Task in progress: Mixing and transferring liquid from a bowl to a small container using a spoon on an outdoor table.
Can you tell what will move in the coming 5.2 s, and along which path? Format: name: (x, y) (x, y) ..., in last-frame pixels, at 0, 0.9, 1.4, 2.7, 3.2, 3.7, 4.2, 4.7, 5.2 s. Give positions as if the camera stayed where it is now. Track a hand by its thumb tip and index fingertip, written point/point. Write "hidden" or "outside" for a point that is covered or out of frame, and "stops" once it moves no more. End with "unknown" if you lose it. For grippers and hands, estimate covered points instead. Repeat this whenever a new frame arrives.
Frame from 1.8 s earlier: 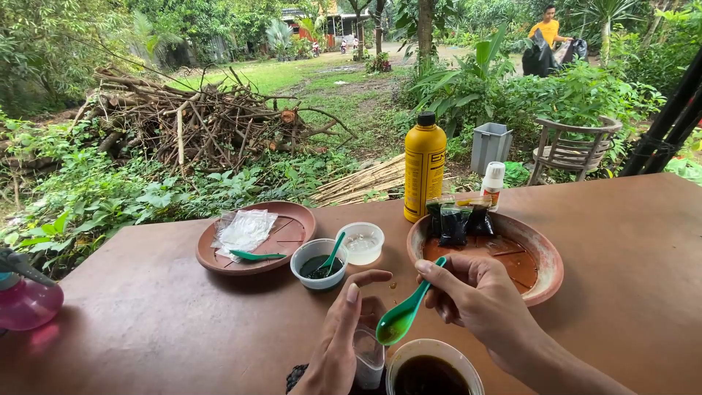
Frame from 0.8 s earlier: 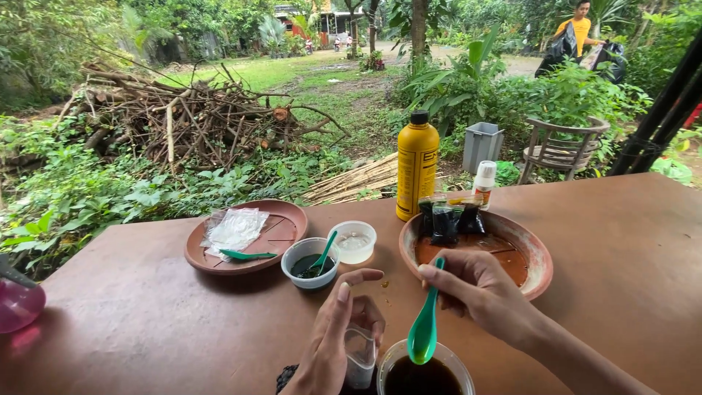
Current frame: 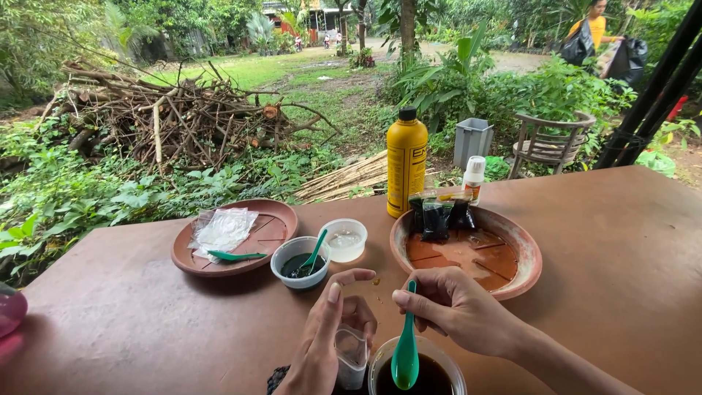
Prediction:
green plastic soup spoon: (408, 342) (413, 344) (414, 347) (398, 301) (417, 303) (422, 350) (417, 359) (419, 328) (368, 322)
left hand: (337, 286)/(376, 278) (333, 291)/(374, 280) (331, 293)/(372, 278) stops
right hand: (394, 298)/(401, 318) (405, 306)/(412, 325) (409, 306)/(413, 329) (406, 255)/(411, 281) (446, 266)/(446, 276) (412, 299)/(414, 319) (405, 314)/(412, 337) (414, 279)/(418, 300) (383, 305)/(387, 307)

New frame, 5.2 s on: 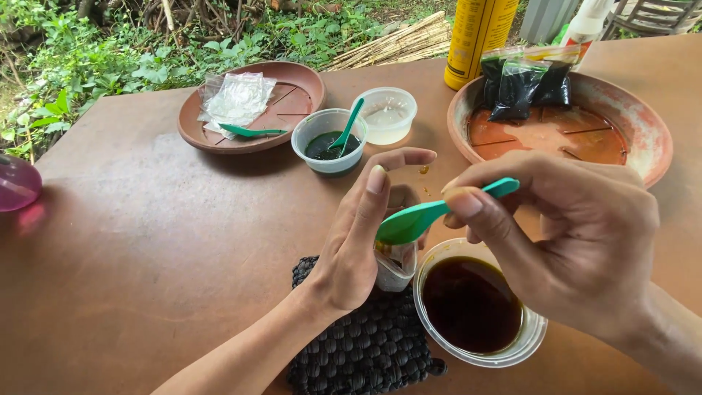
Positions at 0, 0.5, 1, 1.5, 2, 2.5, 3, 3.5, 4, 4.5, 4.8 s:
green plastic soup spoon: (430, 214) (502, 207) (474, 248) (461, 261) (462, 251) (466, 212) (416, 215) (488, 197) (466, 246) stops
small clear plastic pouch: (395, 261) (393, 258) (393, 258) (392, 257) (390, 256) (390, 256) (392, 265) (387, 255) stops
left hand: (375, 175)/(432, 162) (377, 177)/(432, 164) (373, 174)/(429, 163) (376, 171)/(430, 163) (373, 171)/(429, 163) (371, 169)/(430, 161) (371, 169)/(429, 163) stops
right hand: (457, 192)/(459, 196) (519, 137)/(525, 184) (464, 188)/(474, 222) (444, 204)/(461, 235) (448, 187)/(461, 219) (476, 144)/(487, 181) (423, 186)/(419, 199) (509, 123)/(521, 167) (445, 193)/(460, 223) (440, 199)/(459, 227) (444, 191)/(458, 223)

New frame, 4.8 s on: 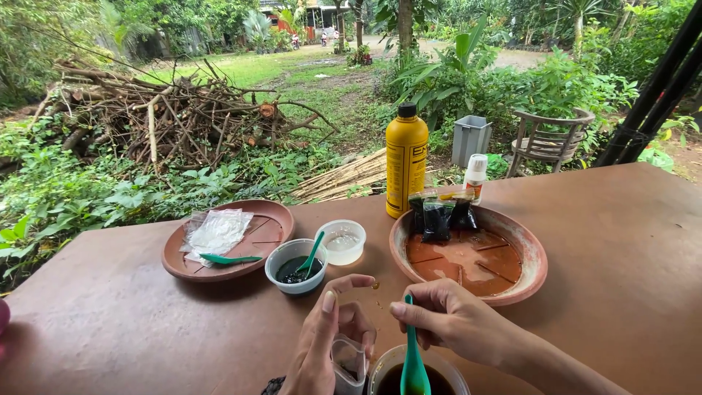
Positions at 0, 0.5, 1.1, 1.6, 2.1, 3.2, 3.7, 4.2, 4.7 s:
green plastic soup spoon: (412, 357) (412, 329) (364, 336) (418, 323) (412, 371) (411, 360) (397, 326) (372, 332) (410, 353)
right hand: (392, 308)/(407, 335) (405, 274)/(414, 301) (374, 326)/(375, 323) (414, 267)/(427, 296) (387, 318)/(415, 345) (388, 301)/(408, 330) (400, 269)/(408, 296) (383, 312)/(381, 318) (392, 301)/(405, 328)

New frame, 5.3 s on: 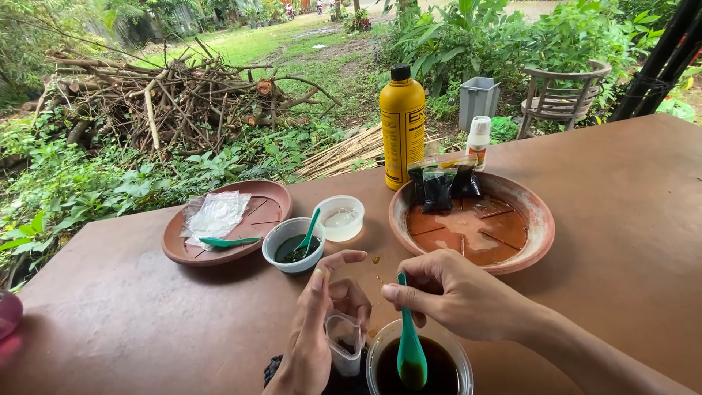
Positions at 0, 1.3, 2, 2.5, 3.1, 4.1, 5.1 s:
green plastic soup spoon: (409, 338) (356, 311) (412, 316) (410, 340) (409, 334) (353, 314) (405, 323)
right hand: (380, 292)/(417, 320) (360, 297)/(365, 295) (393, 266)/(412, 293) (383, 293)/(417, 318) (384, 283)/(405, 310) (359, 307)/(363, 301) (380, 307)/(400, 315)

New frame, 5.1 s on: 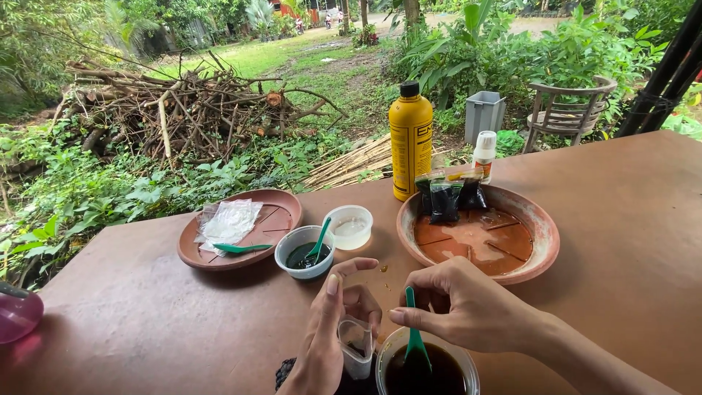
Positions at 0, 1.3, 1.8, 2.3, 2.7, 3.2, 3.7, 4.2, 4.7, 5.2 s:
green plastic soup spoon: (415, 335) (412, 347) (411, 343) (414, 356) (415, 345) (414, 332) (414, 342) (413, 317) (365, 315) (420, 292)
right hand: (390, 318)/(410, 327) (386, 323)/(406, 336) (386, 320)/(401, 332) (385, 334)/(410, 346) (390, 310)/(415, 329) (395, 290)/(407, 306) (389, 294)/(408, 317) (403, 258)/(424, 284) (374, 295)/(378, 294) (425, 235)/(429, 260)

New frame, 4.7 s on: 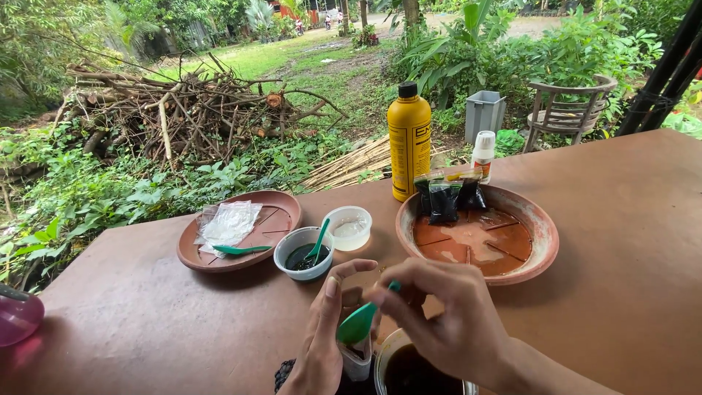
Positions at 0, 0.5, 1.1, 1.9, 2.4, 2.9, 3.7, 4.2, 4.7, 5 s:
green plastic soup spoon: (363, 317) (419, 294) (417, 349) (418, 341) (405, 306) (366, 311) (410, 342) (412, 346) (413, 343) (410, 325)
right hand: (372, 297)/(376, 296) (423, 236)/(428, 262) (385, 299)/(411, 322) (392, 283)/(413, 305) (401, 248)/(412, 273) (370, 283)/(370, 287) (386, 282)/(402, 308) (383, 291)/(404, 316) (388, 283)/(408, 310) (394, 268)/(409, 293)

